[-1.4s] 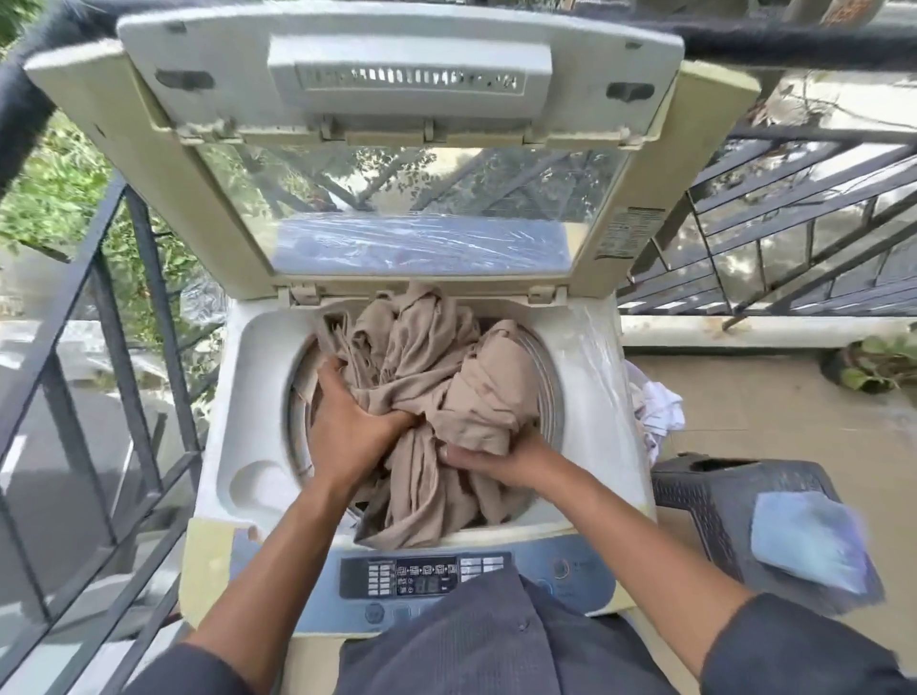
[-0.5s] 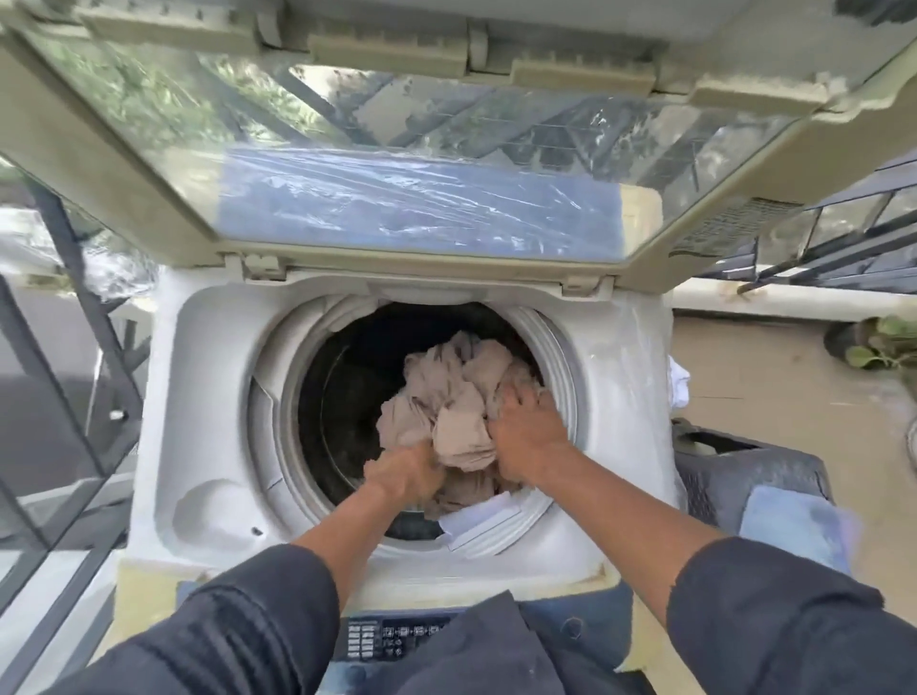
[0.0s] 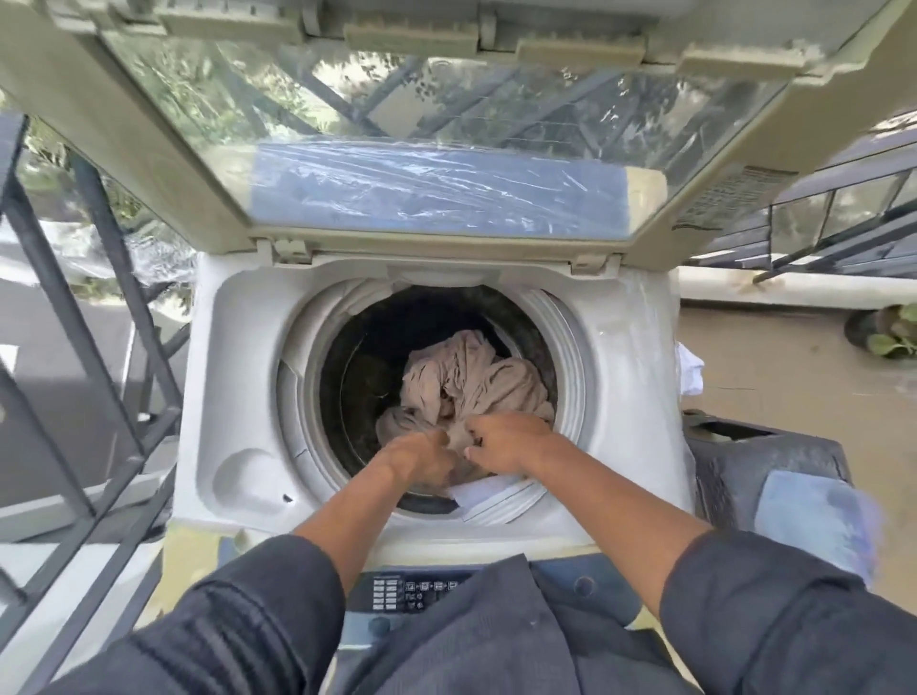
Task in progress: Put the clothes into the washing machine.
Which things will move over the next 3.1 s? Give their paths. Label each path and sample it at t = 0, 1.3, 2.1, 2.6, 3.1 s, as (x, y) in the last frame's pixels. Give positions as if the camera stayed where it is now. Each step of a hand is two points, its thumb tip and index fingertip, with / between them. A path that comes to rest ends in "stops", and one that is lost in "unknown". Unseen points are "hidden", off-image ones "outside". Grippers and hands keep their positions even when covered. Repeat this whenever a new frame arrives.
brown cloth: (466, 394) (582, 432) stops
purple, orange and beige patterned sheet: hidden (793, 466) (668, 386) (659, 374) (817, 395)
left hand: (449, 461)/(437, 450) (776, 448)/(779, 440) (721, 388)/(687, 373) (719, 378)/(683, 367) (744, 410)/(737, 329)
right hand: (469, 449)/(473, 434) (762, 487)/(754, 483) (637, 432)/(626, 416) (621, 417)/(618, 419) (743, 378)/(753, 367)

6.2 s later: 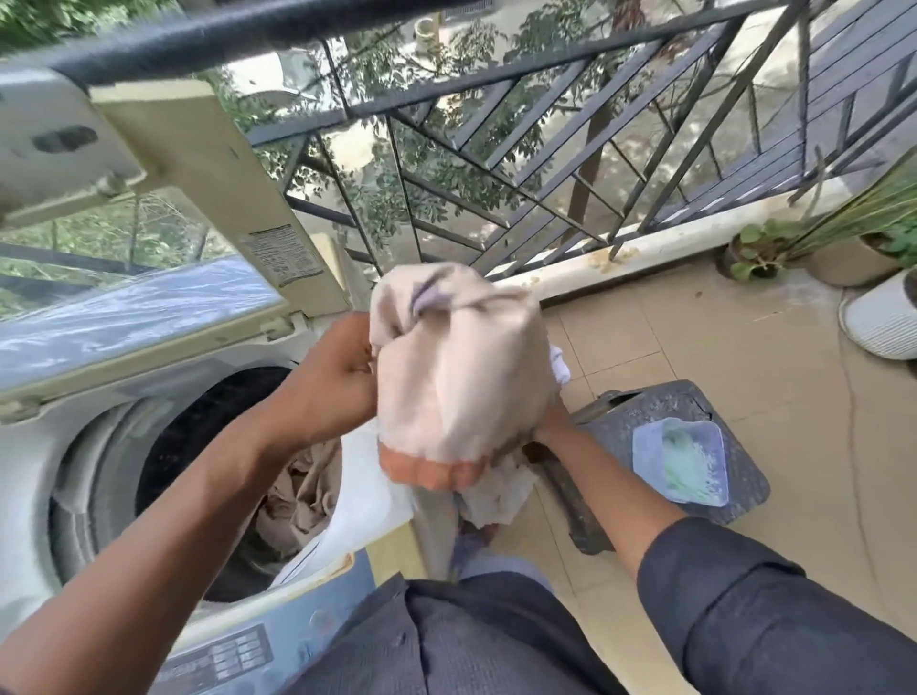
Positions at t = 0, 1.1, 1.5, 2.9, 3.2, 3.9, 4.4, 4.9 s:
purple, orange and beige patterned sheet: (456, 375) (463, 387) (449, 425) (416, 286) (426, 338) (454, 362) (421, 352) (398, 331)
left hand: (434, 384)/(446, 356) (438, 381)/(432, 372) (409, 431)/(397, 430) unknown
right hand: (512, 411)/(513, 391) (543, 342)/(537, 288) (502, 450)/(503, 381) (486, 463)/(513, 372) (502, 401)/(504, 393) (478, 365)/(471, 367) (487, 420)/(490, 343) (515, 376)/(508, 364)

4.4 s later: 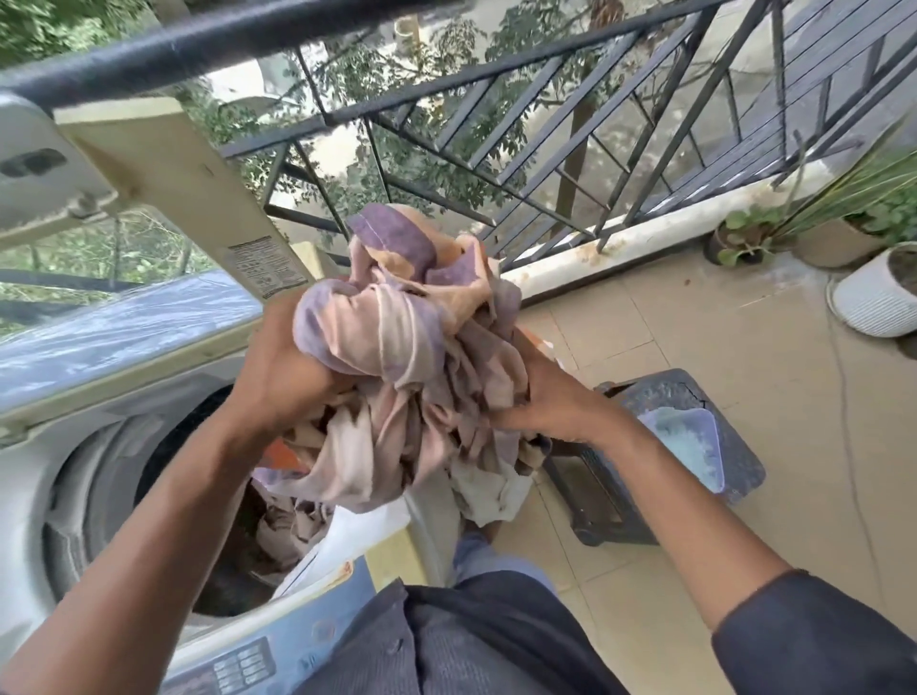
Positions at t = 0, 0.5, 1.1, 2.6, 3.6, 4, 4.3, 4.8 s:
purple, orange and beige patterned sheet: (408, 358) (384, 338) (415, 347) (413, 361) (354, 382) (353, 317) (328, 319) (349, 421)
left hand: (383, 377)/(391, 314) (362, 345)/(358, 290) (477, 429)/(464, 335) (382, 349)/(376, 330) (314, 366)/(291, 327) unknown
right hand: (479, 422)/(478, 344) (506, 375)/(498, 364) (482, 337)/(442, 307) (496, 347)/(467, 334) (492, 356)/(473, 312) (428, 507)/(478, 433) (481, 440)/(474, 435) (606, 401)/(560, 375)

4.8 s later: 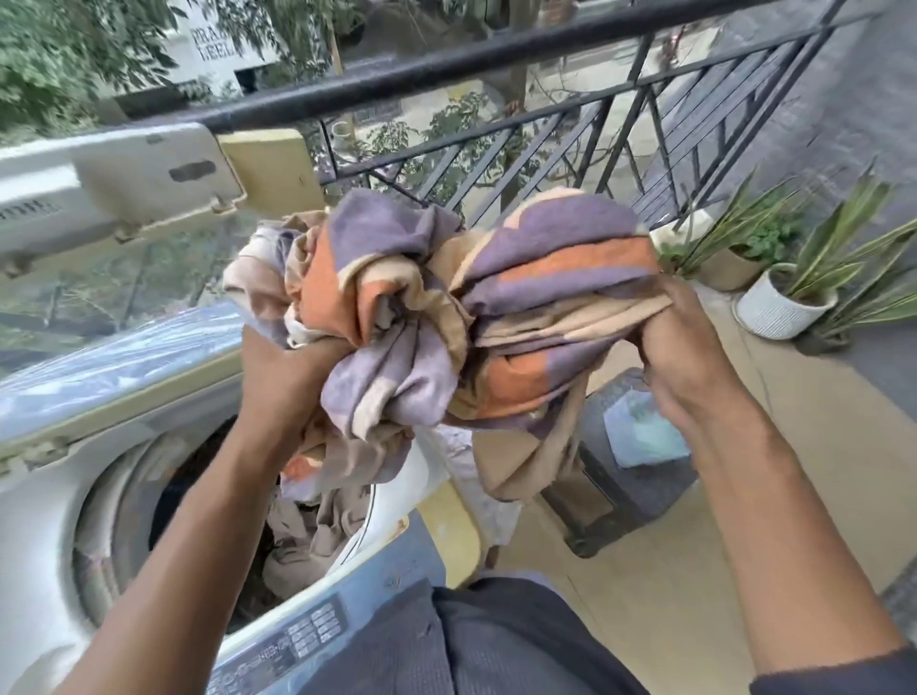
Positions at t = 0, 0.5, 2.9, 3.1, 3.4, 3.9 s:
purple, orange and beige patterned sheet: (444, 322) (444, 306) hidden hidden hidden (310, 478)
left hand: (352, 328)/(347, 300) (432, 405)/(416, 339) unknown
right hand: (612, 289)/(581, 276) (404, 382)/(421, 268) unknown

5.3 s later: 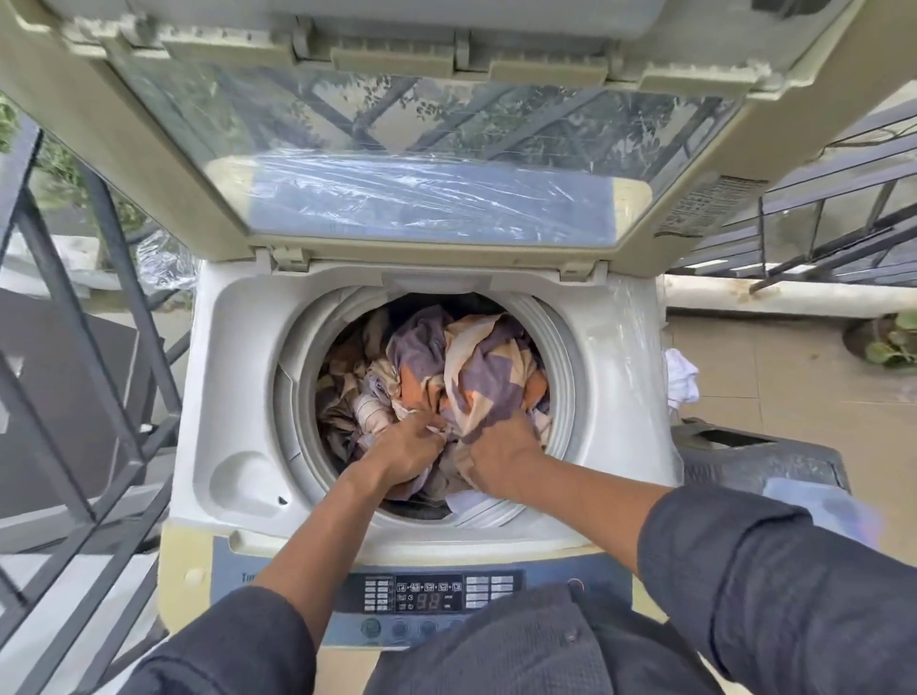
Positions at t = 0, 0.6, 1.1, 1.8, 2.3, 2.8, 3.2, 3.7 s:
purple, orange and beige patterned sheet: (447, 380) (444, 376) (423, 376) stops
white garment: hidden hidden hidden (567, 467) (567, 467) (567, 467) (575, 470) (668, 488)
left hand: (440, 439)/(445, 428) (486, 429)/(497, 414) (681, 455)/(701, 442) (681, 460)/(682, 450) (637, 445)/(636, 437) (587, 443)/(588, 432) (582, 442)/(585, 431) (658, 442)/(674, 453)
right hand: (491, 458)/(492, 447) (512, 447)/(510, 433) (722, 475)/(714, 470) (701, 498)/(684, 500) (625, 483)/(619, 484) (551, 472)/(565, 463) (556, 463)/(557, 468) (699, 490)/(696, 500)

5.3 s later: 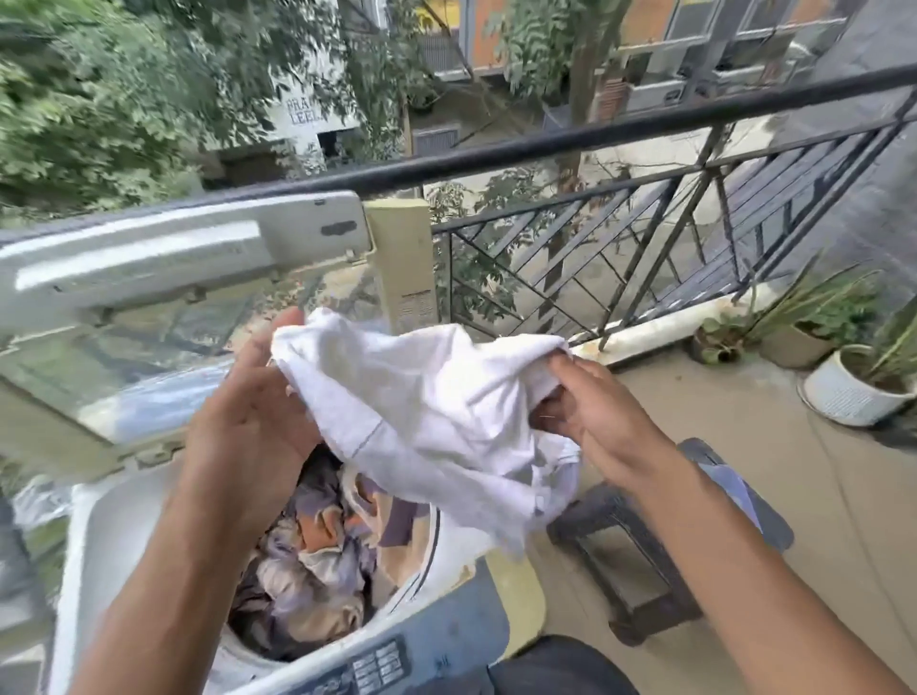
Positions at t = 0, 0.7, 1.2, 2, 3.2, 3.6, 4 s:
white garment: (437, 416) (327, 419) (274, 530) (297, 559) (330, 631) (340, 620) (340, 620)
left hand: (295, 368)/(320, 317) (315, 474)/(323, 426) (252, 567)/(268, 509) (215, 595)/(220, 578) (232, 585)/(226, 560) (233, 593)/(224, 553) (275, 560)/(265, 515)
right hand: (541, 358)/(521, 383) (410, 389)/(391, 391) (326, 449)/(266, 483) (307, 583)/(295, 534) (326, 641)/(337, 627) (309, 572)/(308, 569) (354, 519)/(346, 512)

